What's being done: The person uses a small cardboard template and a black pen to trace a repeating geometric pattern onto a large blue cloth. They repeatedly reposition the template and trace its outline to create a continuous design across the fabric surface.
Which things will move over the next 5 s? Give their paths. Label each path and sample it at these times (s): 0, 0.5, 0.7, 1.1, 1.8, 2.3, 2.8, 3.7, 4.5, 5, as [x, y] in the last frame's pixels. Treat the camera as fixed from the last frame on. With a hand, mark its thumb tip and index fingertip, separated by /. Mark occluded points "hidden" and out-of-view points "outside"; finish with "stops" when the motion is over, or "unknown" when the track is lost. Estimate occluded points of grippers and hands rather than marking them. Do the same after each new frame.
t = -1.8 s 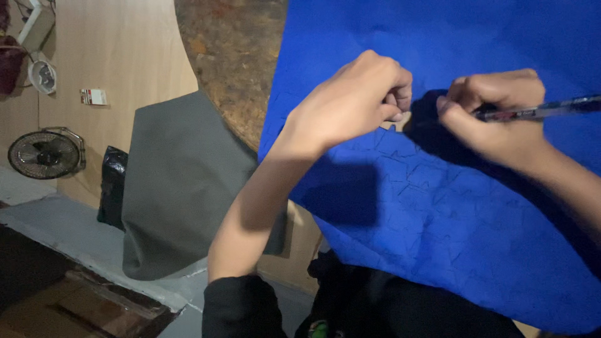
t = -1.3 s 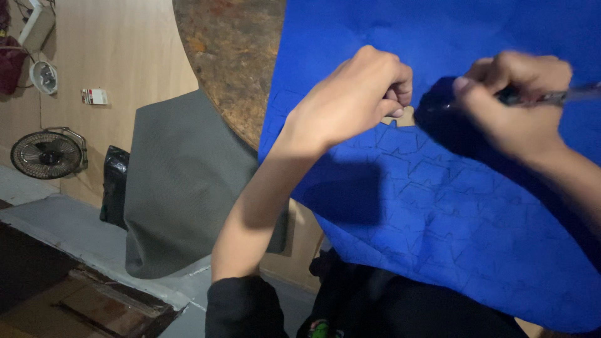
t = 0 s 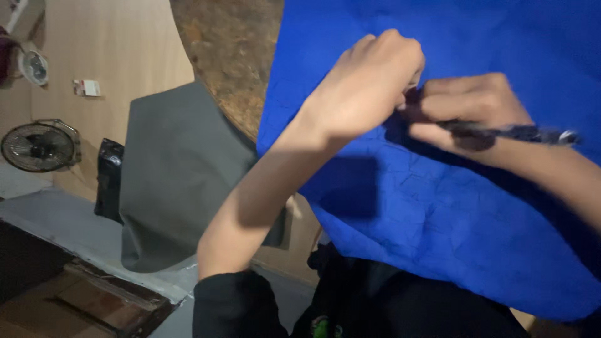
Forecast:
small cardboard template: [402, 105] [397, 109] [392, 106] [391, 106] [389, 107] [395, 108] [390, 105] [396, 110] [399, 113] [393, 106]
black pen: [493, 131] [503, 115] [497, 121] [493, 134] [484, 140] [496, 125] [462, 140] [490, 49] [451, 73] [475, 44]
left hand: [390, 91]/[392, 93] [386, 99]/[395, 96] [396, 103]/[403, 88] [400, 106]/[405, 90] [397, 107]/[400, 91] [403, 110]/[403, 92] [383, 93]/[405, 87] [405, 134]/[416, 145] [420, 144]/[422, 149] [412, 140]/[404, 121]
right hand: [406, 127]/[439, 132] [415, 99]/[459, 126] [398, 105]/[438, 123] [404, 108]/[424, 127] [399, 115]/[410, 128] [413, 106]/[451, 132] [379, 115]/[398, 133] [422, 42]/[459, 66] [377, 90]/[405, 107] [399, 65]/[432, 80]

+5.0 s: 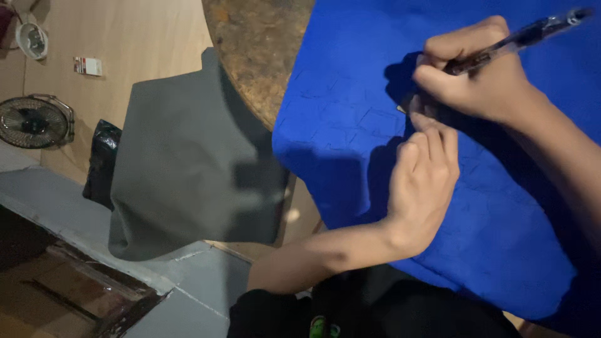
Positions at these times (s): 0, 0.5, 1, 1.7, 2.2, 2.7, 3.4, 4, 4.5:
small cardboard template: [413, 105] [400, 93] [384, 86] [373, 84] [371, 85] [370, 85] [371, 84] [367, 97] [367, 96]
black pen: [502, 49] [519, 32] [514, 34] [497, 84] [493, 95] [497, 86] [498, 79] [515, 67] [508, 75]
left hand: [430, 139]/[422, 120] [393, 130]/[409, 92] [358, 134]/[385, 93] [366, 130]/[377, 90] [394, 135]/[375, 88] [394, 137]/[374, 87] [393, 137]/[375, 89] [391, 143]/[372, 99] [390, 146]/[373, 102]
right hand: [423, 64]/[456, 81] [458, 19]/[495, 36] [453, 21]/[491, 34] [408, 88]/[453, 101] [402, 97]/[450, 107] [404, 90]/[459, 101] [415, 97]/[457, 105] [421, 87]/[481, 90] [422, 89]/[467, 97]

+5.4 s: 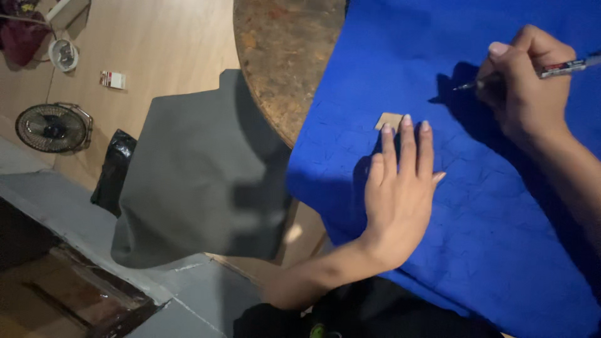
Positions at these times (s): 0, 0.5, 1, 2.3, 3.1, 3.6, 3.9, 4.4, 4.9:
small cardboard template: [392, 122] [407, 104] [388, 118] [404, 106] [375, 104] [478, 127] [495, 141] [554, 139] [458, 122]
black pen: [535, 73] [526, 79] [519, 80] [521, 92] outside [487, 247] [573, 267] outside outside
large blue cloth: [460, 160] [460, 160] [460, 160] [460, 160] [460, 160] outside outside outside outside
left hand: [441, 172]/[425, 124] [416, 149]/[419, 110] [421, 151]/[391, 112] [446, 164]/[408, 110] [418, 163]/[402, 111] [483, 191]/[491, 143] [459, 196]/[485, 149] [543, 221]/[581, 159] [440, 187]/[471, 132]
right hand: [494, 42]/[513, 72] [482, 48]/[504, 79] [475, 52]/[493, 82] [487, 62]/[512, 87] [547, 190]/[556, 164] [457, 231]/[459, 207] [527, 242]/[537, 221] [571, 259]/[582, 218] [570, 253]/[573, 221]

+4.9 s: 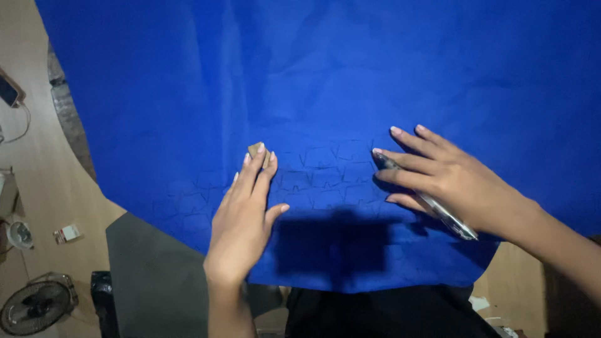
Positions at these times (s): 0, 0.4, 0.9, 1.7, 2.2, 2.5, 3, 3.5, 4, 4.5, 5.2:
small cardboard template: [259, 153] [293, 146] [387, 133] [383, 128] [386, 128] [385, 128] [385, 130] [389, 131] stops
black pen: [427, 197] [409, 217] [445, 175] [440, 146] [450, 143] [447, 144] [450, 144] [477, 128] [469, 152] stops
large blue cloth: [333, 117] [324, 121] [318, 115] [291, 112] stops
left hand: [285, 205]/[273, 155] [332, 192]/[314, 154] [363, 174]/[378, 139] [359, 187]/[360, 147] [364, 159]/[385, 129] [357, 148]/[381, 133] [390, 131]/[379, 105] [392, 129]/[395, 127] [396, 126]/[390, 128] stops
right hand: [394, 203]/[378, 180] [375, 207]/[356, 199] [404, 162]/[403, 143] [402, 141]/[391, 129] [403, 136]/[398, 125] [401, 138]/[398, 126] [400, 140]/[398, 126] [414, 121]/[414, 130] [402, 124]/[433, 153] [398, 129]/[432, 155] [405, 121]/[435, 151]

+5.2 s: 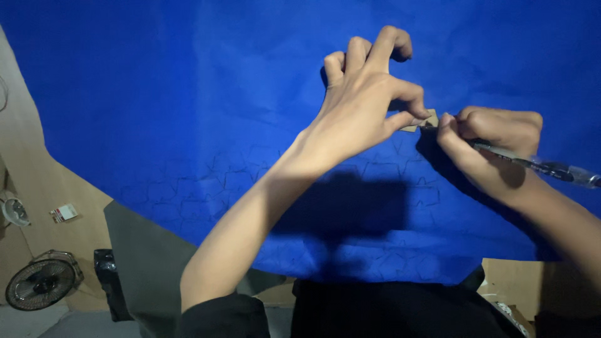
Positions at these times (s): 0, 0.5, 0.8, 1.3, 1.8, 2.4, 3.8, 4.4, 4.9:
black pen: [516, 159] [516, 155] [520, 155] [527, 161] [531, 163] [537, 133] [526, 86] [519, 83] [490, 88]
left hand: [428, 120]/[417, 124] [426, 121]/[417, 123] [427, 121]/[417, 124] [422, 120]/[421, 122] [432, 121]/[425, 125] [430, 123]/[430, 124] [425, 156]/[426, 128] [501, 197]/[427, 144] [492, 197]/[420, 140]
right hand: [439, 114]/[473, 151] [443, 113]/[482, 154] [445, 110]/[479, 152] [445, 117]/[482, 158] [451, 115]/[493, 154] [463, 92]/[492, 132] [438, 86]/[481, 108] [428, 93]/[469, 111] [418, 98]/[442, 120]

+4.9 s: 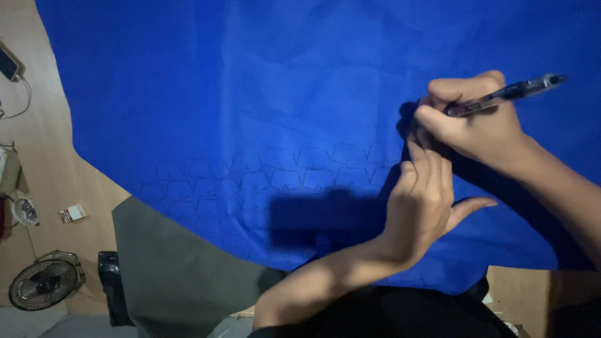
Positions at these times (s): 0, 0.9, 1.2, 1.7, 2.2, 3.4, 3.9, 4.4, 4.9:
small cardboard template: [421, 133] [427, 127] [425, 129] [423, 127] [420, 129] [430, 127] [432, 126] [420, 123] [394, 113]
black pen: [493, 99] [534, 114] [514, 160] [495, 168] [495, 165] [513, 163] [516, 163] [555, 133] [548, 142]
left hand: [496, 200]/[427, 146] [434, 150]/[440, 141] [408, 125]/[424, 124] [416, 103]/[431, 110] [426, 117]/[431, 114] [434, 105]/[438, 111] [429, 106]/[437, 112] [398, 114]/[404, 114] [398, 160]/[399, 111]
right hand: [426, 107]/[449, 127] [483, 76]/[499, 89] [464, 114]/[476, 120] [423, 142]/[448, 157] [421, 145]/[440, 154] [437, 141]/[466, 158] [444, 130]/[464, 155] [504, 92]/[527, 121] [455, 118]/[492, 118]

